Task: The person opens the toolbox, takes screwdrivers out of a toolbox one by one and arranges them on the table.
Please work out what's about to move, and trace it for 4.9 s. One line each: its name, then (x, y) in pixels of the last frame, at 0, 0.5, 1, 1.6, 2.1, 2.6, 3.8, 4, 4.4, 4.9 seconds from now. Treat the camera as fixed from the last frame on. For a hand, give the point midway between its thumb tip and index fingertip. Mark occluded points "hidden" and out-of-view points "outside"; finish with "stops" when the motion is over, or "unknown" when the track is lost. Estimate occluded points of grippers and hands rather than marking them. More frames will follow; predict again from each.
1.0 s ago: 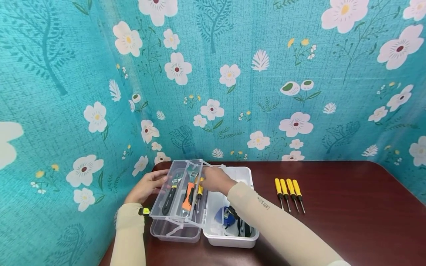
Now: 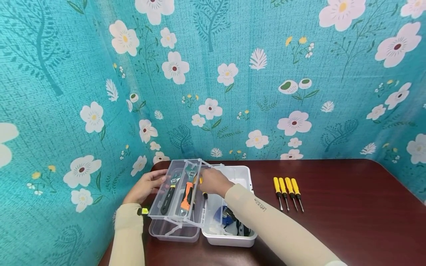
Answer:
yellow and black screwdriver: (204, 192) (210, 190) (210, 186) (210, 182) (218, 178) (230, 177) (263, 180) (267, 181) (276, 183) (286, 184)
right hand: (202, 182) (209, 180) (207, 172) (208, 168) (216, 163) (228, 162) (262, 165) (267, 166) (276, 168) (286, 170)

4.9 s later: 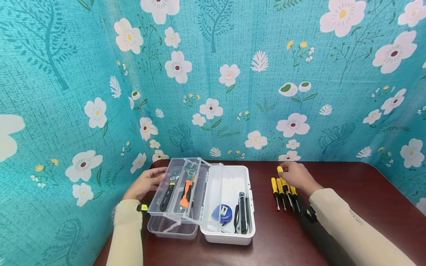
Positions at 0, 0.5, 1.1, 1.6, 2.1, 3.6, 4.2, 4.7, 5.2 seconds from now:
yellow and black screwdriver: (284, 185) (291, 187) (298, 190) (300, 192) stops
right hand: (284, 171) (291, 175) (299, 178) (302, 180) (303, 183) (295, 178) (274, 173) (252, 169) (227, 165)

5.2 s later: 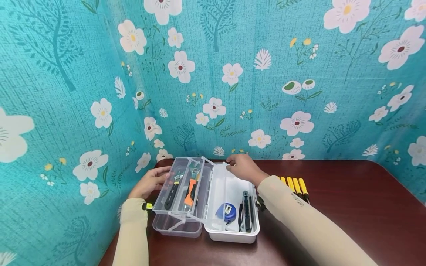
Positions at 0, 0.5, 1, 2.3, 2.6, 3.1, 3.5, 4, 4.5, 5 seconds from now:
yellow and black screwdriver: hidden hidden hidden hidden (210, 183) (214, 181) (217, 180) (216, 179) (216, 177) (223, 172)
right hand: (230, 164) (212, 170) (204, 176) (208, 177) (210, 175) (212, 172) (213, 166) (213, 165) (214, 162) (222, 157)

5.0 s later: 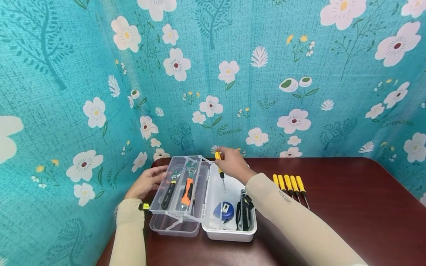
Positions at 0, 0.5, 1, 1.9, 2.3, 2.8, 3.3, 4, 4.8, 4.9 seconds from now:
yellow and black screwdriver: (220, 171) (236, 170) (250, 171) (272, 172) (277, 171) (297, 170) (305, 177) (309, 187) (308, 190) (308, 190)
right hand: (219, 156) (234, 154) (248, 156) (277, 154) (287, 155) (303, 154) (309, 162) (311, 173) (310, 180) (310, 180)

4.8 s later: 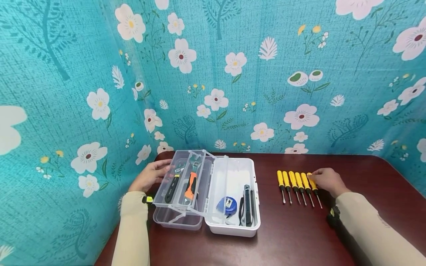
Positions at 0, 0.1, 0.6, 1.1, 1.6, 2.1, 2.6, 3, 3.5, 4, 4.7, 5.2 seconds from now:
yellow and black screwdriver: hidden hidden hidden hidden hidden hidden hidden hidden hidden hidden (201, 189) (211, 184)
right hand: (316, 178) (316, 178) (315, 177) (304, 169) (280, 164) (259, 164) (235, 162) (218, 167) (208, 180) (202, 189) (204, 187) (211, 180)

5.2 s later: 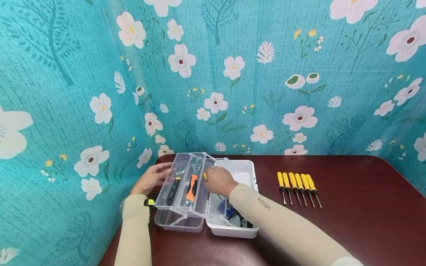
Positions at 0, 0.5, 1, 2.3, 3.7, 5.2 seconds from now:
yellow and black screwdriver: (212, 185) (214, 182) (217, 176) (222, 170) (255, 166) (305, 173)
right hand: (211, 182) (212, 175) (215, 165) (223, 157) (255, 151) (308, 158)

